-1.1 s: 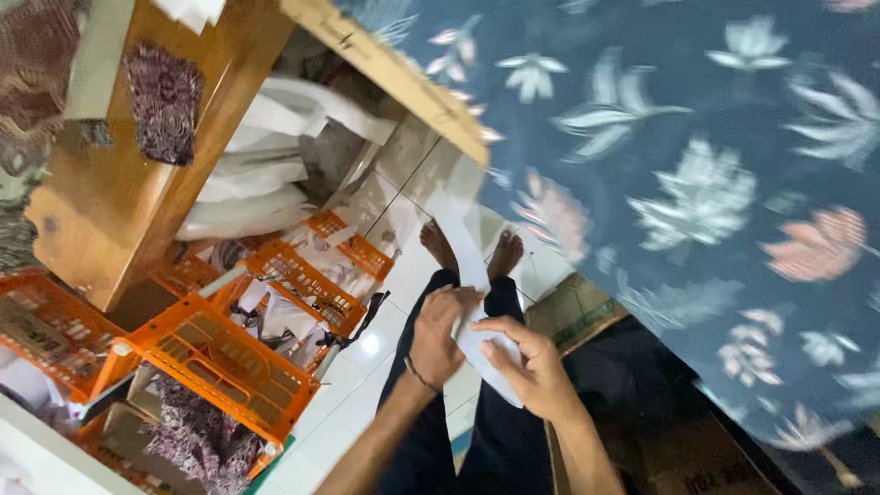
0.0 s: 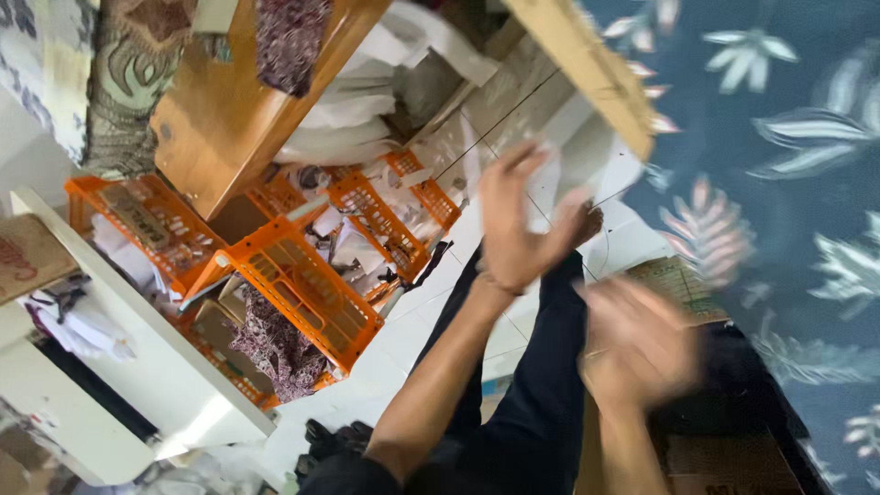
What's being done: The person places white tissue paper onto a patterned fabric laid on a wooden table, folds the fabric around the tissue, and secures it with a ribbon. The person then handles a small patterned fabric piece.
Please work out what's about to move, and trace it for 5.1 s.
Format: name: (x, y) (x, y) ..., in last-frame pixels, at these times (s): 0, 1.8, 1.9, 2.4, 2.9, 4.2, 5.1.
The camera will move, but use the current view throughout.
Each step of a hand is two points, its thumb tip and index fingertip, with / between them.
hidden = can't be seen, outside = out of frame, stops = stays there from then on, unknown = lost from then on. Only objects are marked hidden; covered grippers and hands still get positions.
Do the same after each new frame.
long white tissue strip: (584, 186) hidden (494, 109) (578, 360) outside outside outside
large blue leaf-patterned fabric: (777, 193) (777, 193) (777, 193) (777, 193) (777, 193) (792, 207) (792, 220)
left hand: (570, 201)/(541, 163) (381, 73)/(374, 75) (414, 101)/(426, 99) (468, 214)/(492, 177) outside outside outside

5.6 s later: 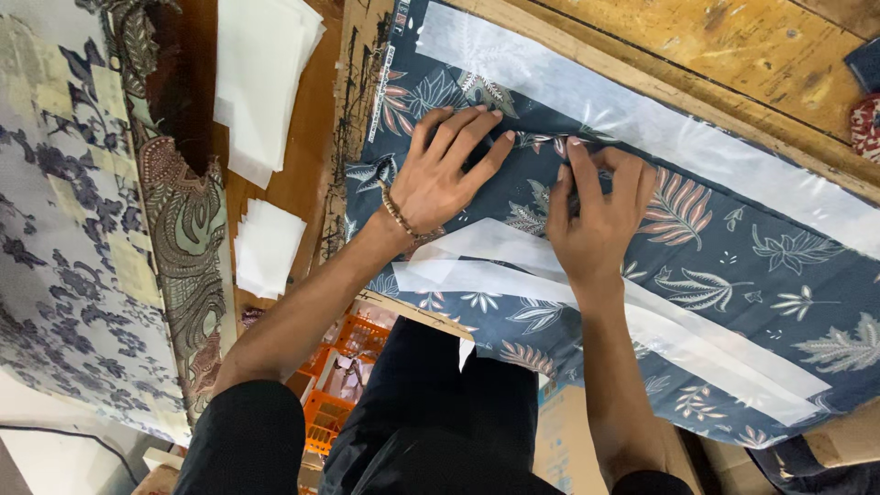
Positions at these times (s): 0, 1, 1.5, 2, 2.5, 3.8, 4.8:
long white tissue strip: (619, 316) (619, 316) (619, 316) (619, 316) (642, 333) (560, 383) (592, 253)
large blue leaf-patterned fabric: (626, 247) (608, 240) (611, 241) (605, 247) (621, 257) stops
left hand: (483, 166)/(509, 135) (464, 152)/(469, 142) (407, 178)/(436, 154) (390, 199)/(433, 178) (411, 235)/(441, 208) (504, 430)/(515, 378) (449, 158)/(437, 115)
right hand: (565, 170)/(571, 139) (619, 215)/(630, 199) (665, 240)/(682, 220) (742, 337)/(759, 325) (585, 340)/(596, 315) (638, 436)/(626, 406) (701, 385)/(727, 358)

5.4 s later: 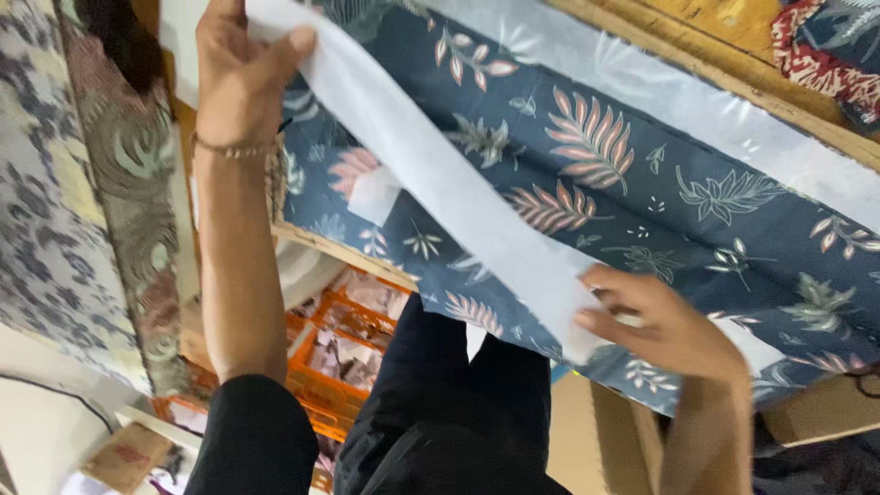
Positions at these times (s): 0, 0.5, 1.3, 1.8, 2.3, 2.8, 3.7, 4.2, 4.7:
long white tissue strip: (440, 186) (548, 193) (611, 153) (611, 150) (633, 155) (633, 151) (633, 151) (633, 151) hidden
large blue leaf-patterned fabric: (571, 206) (571, 206) (571, 206) (571, 206) (571, 206) (571, 206) (584, 217) (567, 219) (592, 225)
right hand: (582, 315)/(570, 293) (752, 378)/(753, 360) unknown

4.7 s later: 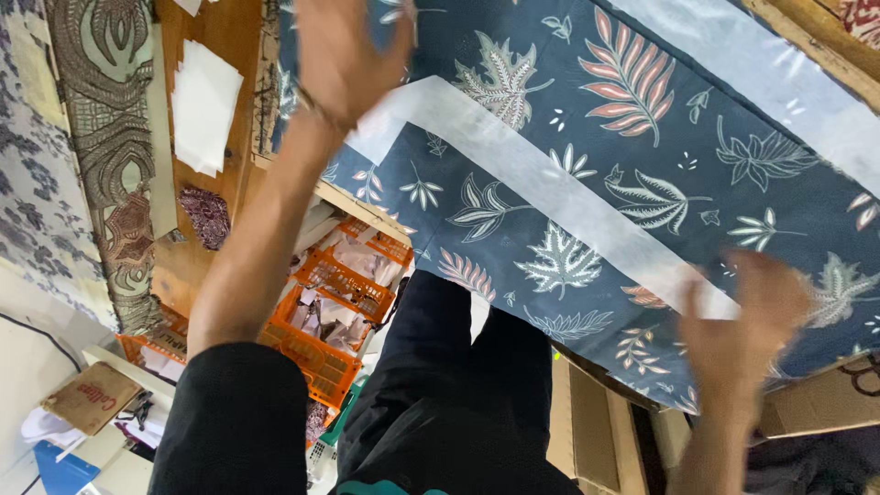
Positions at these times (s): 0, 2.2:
long white tissue strip: (571, 203) (641, 106)
left hand: (393, 45)/(390, 1) outside
right hand: (698, 281)/(732, 268) outside

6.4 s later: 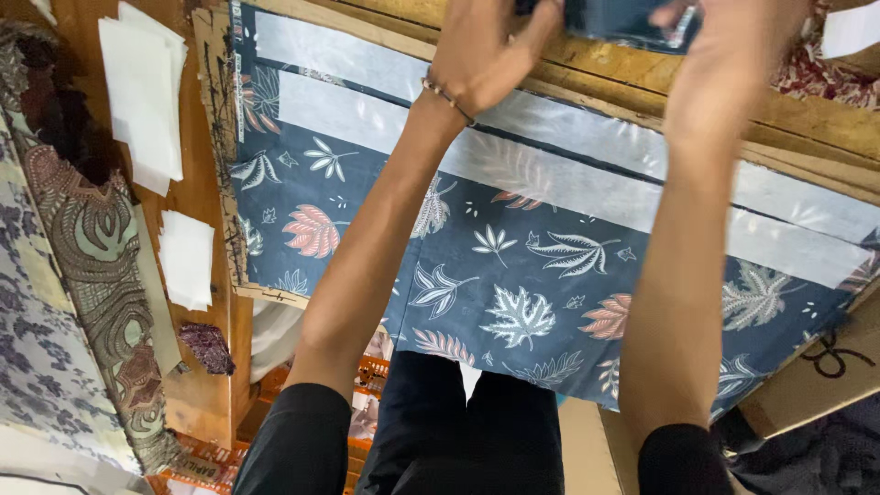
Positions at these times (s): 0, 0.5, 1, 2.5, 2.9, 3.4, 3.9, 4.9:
small blue leaf-patterned fabric piece: (626, 21) (756, 95) (763, 92) (383, 145) (379, 155) (391, 157) (392, 151) (378, 144)
left hand: (555, 7)/(540, 0) (591, 49)/(592, 12) unknown
right hand: (697, 2)/outside (815, 124)/(844, 130) (825, 137)/(867, 117) (382, 184)/(376, 166) (337, 184)/(337, 171) (298, 162)/(306, 163) (304, 159)/(304, 166) (303, 304)/(312, 286)

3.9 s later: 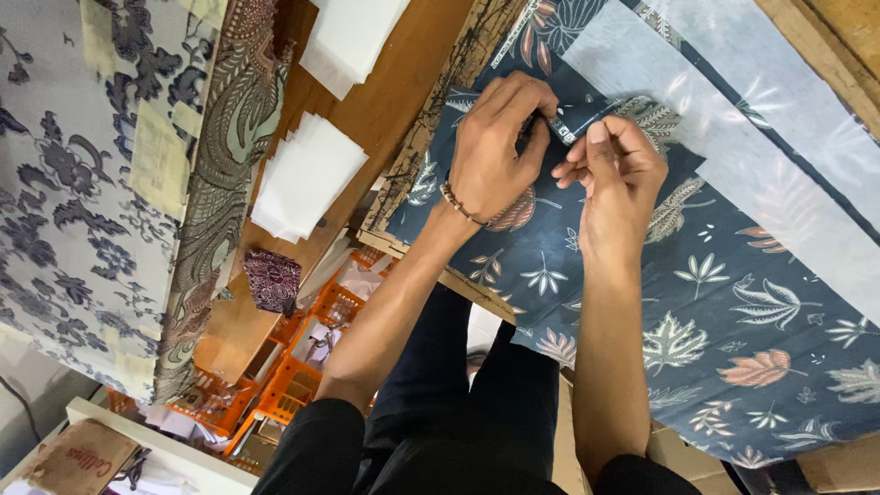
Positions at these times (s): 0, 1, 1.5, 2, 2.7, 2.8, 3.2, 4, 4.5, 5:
small blue leaf-patterned fabric piece: (633, 138) (627, 125) (615, 104) (618, 104) (636, 100) stops
second small blue leaf-patterned fabric piece: hidden (562, 254) (547, 201) (547, 201) (529, 190) (527, 190) (524, 208) (550, 229) (569, 244) (569, 244)
small white tissue sheet: (307, 176) (307, 176) (307, 176) (307, 176) (316, 160) (317, 158) (316, 165) (551, 215) (608, 121) (616, 119)
left hand: (538, 122)/(547, 107) (588, 79)/(601, 63) (584, 69)/(579, 40) (479, 115)/(459, 91) (292, 185)/(286, 178) (290, 184)/(286, 178) (284, 196)/(279, 190) (515, 248)/(494, 181) (580, 118)/(573, 81) (578, 104)/(567, 66)
right hand: (596, 126)/(581, 132) (518, 295)/(529, 276) (643, 149)/(687, 114) (579, 182)/(597, 156) (480, 209)/(481, 175) (502, 212)/(502, 176) (507, 229)/(508, 225) (594, 266)/(598, 254) (658, 176)/(677, 184) (662, 173)/(724, 156)

